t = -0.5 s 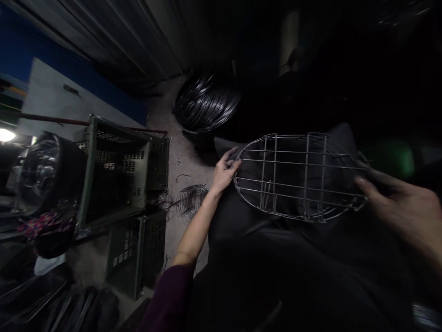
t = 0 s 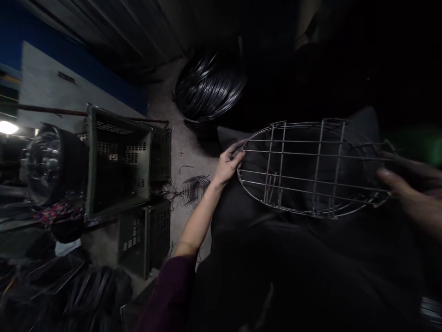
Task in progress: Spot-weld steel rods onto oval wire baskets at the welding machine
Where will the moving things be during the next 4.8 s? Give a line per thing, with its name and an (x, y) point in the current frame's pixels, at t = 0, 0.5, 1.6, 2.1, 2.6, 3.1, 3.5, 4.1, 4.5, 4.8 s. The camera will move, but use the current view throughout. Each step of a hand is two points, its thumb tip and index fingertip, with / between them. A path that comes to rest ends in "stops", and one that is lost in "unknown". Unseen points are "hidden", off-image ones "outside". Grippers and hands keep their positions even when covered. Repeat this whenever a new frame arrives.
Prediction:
oval wire basket: (309, 170) (312, 171) (308, 169) (315, 171) (307, 174) (290, 166) (288, 168) (357, 117) (324, 124) (320, 121)
oval wire ring: hidden hidden hidden (318, 168) (310, 173) (291, 165) (289, 167) hidden hidden hidden
short steel rods: hidden hidden hidden hidden hidden hidden outside (402, 158) (339, 144) (296, 135)
left hand: (249, 152)/(249, 142) (246, 154)/(250, 141) (229, 129)/(228, 114) (248, 149)/(246, 134) (245, 160)/(244, 144) (230, 131)/(228, 113) (289, 120)/(297, 105) (276, 157)/(326, 37) (277, 152)/(286, 91) (280, 151)/(288, 96)

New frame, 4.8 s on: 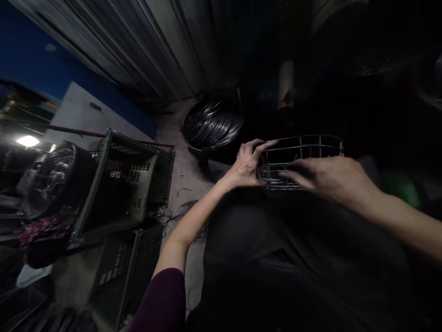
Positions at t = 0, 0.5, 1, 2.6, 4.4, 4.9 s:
oval wire basket: (301, 162) (287, 150) (307, 133) (291, 120) (289, 139) (302, 135)
short steel rods: (283, 172) (281, 147) (291, 141) (292, 109) (291, 145) (295, 142)
left hand: (271, 185)/(273, 141) (269, 175)/(276, 143) (279, 165)/(285, 125) (273, 130)/(280, 92) (270, 165)/(275, 123) (280, 162)/(283, 119)
right hand: (280, 175)/(287, 166) (290, 165)/(282, 152) (313, 153)/(292, 143) (302, 115)/(295, 109) (286, 140)/(293, 148) (316, 147)/(292, 140)

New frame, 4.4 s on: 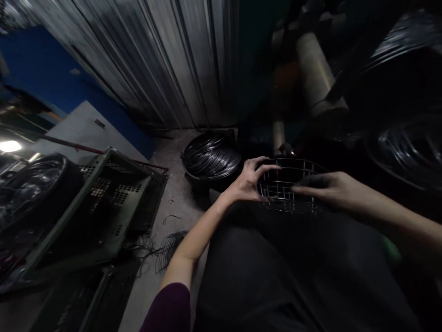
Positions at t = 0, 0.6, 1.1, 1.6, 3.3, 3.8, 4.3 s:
oval wire basket: (290, 184) (300, 182) (303, 175) (295, 179) (285, 152) (282, 162) (297, 183)
short steel rods: (293, 191) (296, 188) (298, 178) (295, 175) hidden hidden hidden
short steel rods: hidden hidden hidden hidden outside outside (353, 248)
left hand: (274, 206)/(277, 169) (282, 204)/(283, 166) (282, 195)/(286, 158) (278, 188)/(281, 153) (263, 172)/(238, 136) (260, 175)/(236, 140) (282, 202)/(270, 160)
right hand: (290, 187)/(294, 193) (315, 196)/(293, 186) (316, 187)/(293, 179) (311, 180)/(293, 172) outside (432, 250)/outside (357, 246)/(352, 246)

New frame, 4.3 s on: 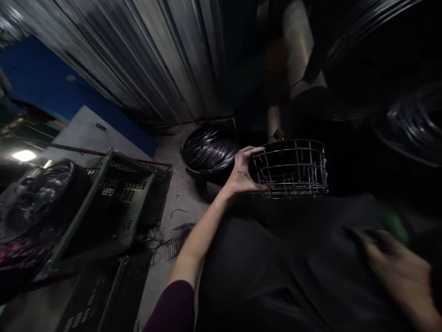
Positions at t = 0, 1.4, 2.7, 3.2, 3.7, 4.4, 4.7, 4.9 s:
oval wire basket: (289, 169) (286, 160) (278, 149) (278, 148) (270, 150) (275, 167) (279, 166) (278, 162)
short steel rods: (352, 231) (285, 163) (297, 135) (360, 177) (334, 192) (282, 173) (285, 169) (286, 164)
left hand: (274, 189)/(262, 147) (272, 181)/(275, 146) (266, 148)/(268, 119) (259, 162)/(240, 124) (255, 176)/(234, 133) (265, 189)/(273, 154) (272, 189)/(278, 150) (270, 184)/(279, 144)
right hand: (356, 229)/(352, 230) (300, 167)/(284, 166) (292, 132)/(303, 132) (369, 169)/(345, 178) (342, 207)/(331, 194) (288, 182)/(277, 172) (299, 178)/(283, 169) (298, 172)/(283, 164)

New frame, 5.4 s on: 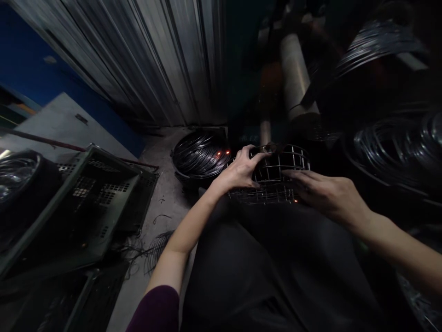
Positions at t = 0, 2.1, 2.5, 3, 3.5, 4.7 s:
oval wire basket: (271, 175) (260, 149) (254, 150) (260, 157) (285, 183) (284, 172)
short steel rods: hidden hidden (438, 259) (388, 253) (338, 246) (280, 181)
left hand: (257, 189)/(269, 155) (240, 170)/(225, 132) (242, 174)/(223, 140) (244, 178)/(222, 146) (257, 210)/(246, 169) (266, 198)/(268, 164)
right hand: (293, 183)/(282, 174) (401, 261)/(408, 266) (428, 252)/(432, 257) unknown

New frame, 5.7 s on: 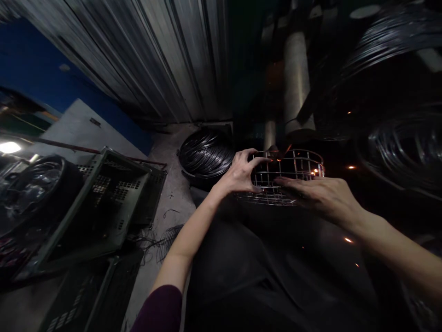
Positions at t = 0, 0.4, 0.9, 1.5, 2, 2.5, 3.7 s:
oval wire basket: (280, 177) (279, 171) (272, 164) (276, 161) (263, 176) (267, 182) (278, 180)
short steel rods: (279, 179) (279, 168) (290, 158) (323, 230) (262, 190) (264, 188) (276, 181)
left hand: (261, 192)/(269, 163) (260, 178)/(266, 149) (259, 166)/(264, 139) (250, 178)/(229, 146) (249, 195)/(239, 156) (251, 202)/(247, 171) (264, 193)/(269, 162)
right hand: (289, 190)/(276, 182) (287, 172)/(277, 167) (288, 156)/(291, 157) (328, 233)/(316, 236) (268, 193)/(270, 197) (262, 191)/(262, 191) (292, 188)/(276, 181)

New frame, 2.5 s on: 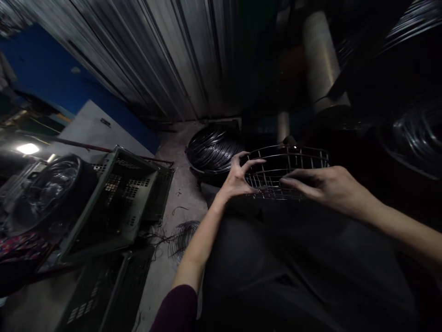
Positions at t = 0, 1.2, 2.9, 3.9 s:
oval wire basket: (286, 172) (297, 171) (287, 145) (290, 170)
short steel rods: (284, 178) (295, 172) hidden hidden
left hand: (268, 194)/(263, 163) (280, 185)/(286, 153) (269, 168)/(249, 135) (270, 186)/(250, 144)
right hand: (284, 181)/(281, 182) (314, 178)/(295, 172) unknown

